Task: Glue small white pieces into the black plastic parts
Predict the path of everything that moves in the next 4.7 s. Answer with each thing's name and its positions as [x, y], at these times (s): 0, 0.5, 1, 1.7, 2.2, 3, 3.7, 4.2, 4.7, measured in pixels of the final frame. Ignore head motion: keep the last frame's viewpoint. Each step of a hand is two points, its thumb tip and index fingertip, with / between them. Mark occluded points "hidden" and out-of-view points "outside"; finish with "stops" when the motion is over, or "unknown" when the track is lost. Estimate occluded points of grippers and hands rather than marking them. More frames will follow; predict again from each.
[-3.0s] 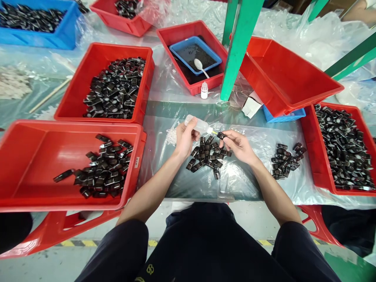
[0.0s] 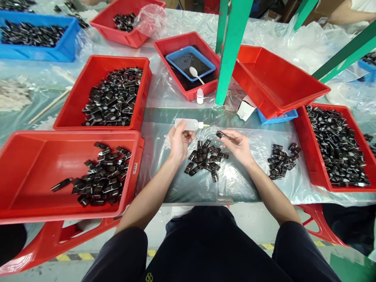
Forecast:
clear glue bottle with yellow nozzle: [190, 125] [181, 119] [166, 113] stops
black plastic part: [221, 135] [232, 129] [233, 127] [233, 127] [225, 132] [221, 135] stops
left hand: [185, 116]/[189, 125] [190, 122]/[179, 117] [174, 118]/[166, 110] [206, 137]/[209, 138] [210, 132]/[211, 132] [212, 135]/[215, 133] [216, 137]/[215, 136] [216, 136]/[214, 134] [218, 138]/[215, 139]
right hand: [220, 138]/[218, 133] [226, 132]/[232, 130] [229, 131]/[235, 129] [229, 131]/[233, 129] [222, 134]/[222, 132] [221, 137]/[217, 133] [220, 138]/[215, 135] stops

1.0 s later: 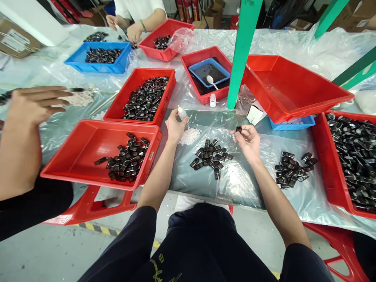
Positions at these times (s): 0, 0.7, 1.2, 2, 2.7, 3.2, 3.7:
black plastic part: [239, 129] [238, 129] [231, 134] [227, 135] stops
left hand: [188, 118]/[182, 111] [214, 138]/[217, 139] [217, 132]/[217, 132] [218, 135]/[221, 134] [221, 136]/[220, 136] [220, 135]/[220, 134] [222, 137]/[220, 138]
right hand: [233, 132]/[240, 132] [234, 132]/[239, 131] [228, 135]/[228, 133] [225, 137]/[224, 134] [224, 138]/[222, 136] stops

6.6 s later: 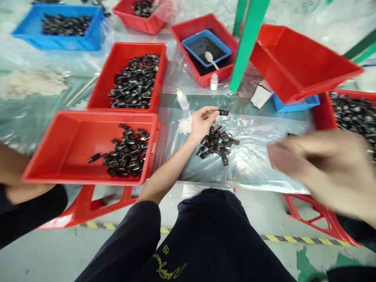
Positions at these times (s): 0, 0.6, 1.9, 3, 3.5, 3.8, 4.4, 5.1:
black plastic part: [223, 113] [224, 116] [214, 124] hidden hidden hidden hidden hidden
black plastic part: hidden hidden [240, 144] [232, 129] [231, 132] [232, 132] [238, 135] hidden
left hand: [221, 113]/[218, 112] [223, 114]/[219, 113] [217, 124]/[220, 125] [229, 127]/[228, 128] [229, 129]/[229, 131] [231, 130]/[229, 132] [235, 130]/[235, 126] [226, 140]/[227, 139]
right hand: [252, 157]/[286, 178] [234, 133]/[248, 141] [236, 146]/[237, 145] [232, 131]/[235, 131] [231, 134]/[232, 133] [231, 134]/[233, 134] [234, 118]/[235, 132] [245, 118]/[245, 126]

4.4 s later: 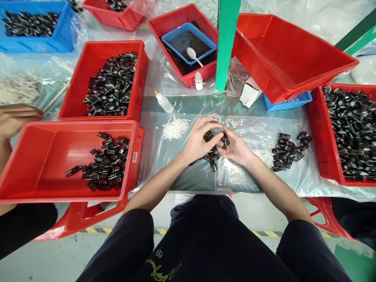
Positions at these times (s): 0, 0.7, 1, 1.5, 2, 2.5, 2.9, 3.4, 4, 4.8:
black plastic part: hidden [211, 140] [214, 132] [218, 127] [221, 124] [220, 130] [221, 129] [221, 129] [230, 122] [220, 134]
handful of black plastic parts: hidden [240, 137] [234, 135] [240, 132] [239, 134] [237, 136] [237, 135] [236, 134] [245, 129] [234, 138]
left hand: [221, 133]/[222, 129] [215, 143]/[216, 141] [219, 136]/[219, 130] [216, 125]/[210, 124] [220, 130]/[213, 125] [220, 134]/[220, 129] [222, 133]/[218, 129] [224, 134]/[219, 131] [211, 128]/[211, 129] [218, 127]/[213, 131]
right hand: [219, 121]/[222, 136] [230, 120]/[233, 129] [217, 133]/[221, 132] [224, 124]/[227, 130] [225, 125]/[223, 130] [224, 128]/[220, 133] [220, 131]/[219, 129] [222, 130]/[219, 127] [228, 121]/[229, 120] [218, 136]/[216, 133]

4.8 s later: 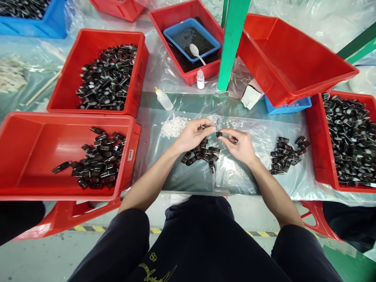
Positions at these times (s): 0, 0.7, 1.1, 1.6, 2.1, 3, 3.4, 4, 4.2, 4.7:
left hand: [218, 128]/[213, 131] [216, 134]/[215, 136] [217, 130]/[213, 132] [214, 130]/[217, 133] [214, 135]/[214, 136] [213, 136]/[214, 138] [214, 138]/[218, 137] [220, 135]/[221, 125] [216, 132]/[218, 126] [218, 134]/[223, 131]
right hand: [218, 137]/[216, 134] [214, 139]/[213, 137] [214, 137]/[214, 136] [214, 140]/[214, 137] [214, 139]/[215, 137] [215, 139]/[218, 138] [217, 138]/[219, 137] [219, 128]/[222, 131] [223, 120]/[225, 133] [226, 117]/[228, 131]

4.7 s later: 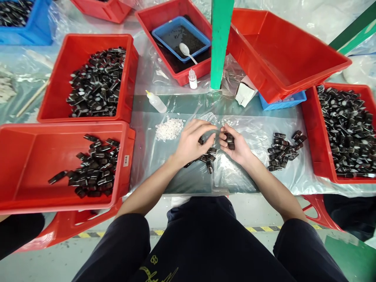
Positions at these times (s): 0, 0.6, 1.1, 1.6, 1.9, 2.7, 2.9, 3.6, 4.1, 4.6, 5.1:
handful of black plastic parts: [230, 141] [228, 139] [230, 140] [229, 139] [229, 141] [228, 137] [224, 138] [232, 135] [227, 138] [243, 125] [240, 126]
black plastic part: [201, 140] [213, 131] hidden hidden hidden hidden hidden hidden hidden hidden hidden
black plastic part: hidden hidden [198, 134] [199, 133] [202, 133] [206, 132] [209, 133] [214, 127] [213, 131] [232, 115] [229, 118]
left hand: [213, 134]/[218, 130] [214, 133]/[218, 130] [195, 122]/[199, 121] [201, 134]/[196, 128] [202, 136]/[207, 130] [204, 136]/[212, 125] [208, 137]/[216, 127] [213, 131]/[212, 125] [212, 134]/[215, 130] [211, 125]/[215, 122] [207, 125]/[210, 127]
right hand: [220, 117]/[223, 130] [226, 118]/[221, 126] [220, 121]/[221, 127] [223, 121]/[223, 131] [219, 124]/[223, 133] [212, 131]/[217, 136] [209, 138]/[212, 130] [215, 131]/[215, 127] [211, 135]/[212, 130] [228, 119]/[230, 117] [225, 121]/[226, 119]

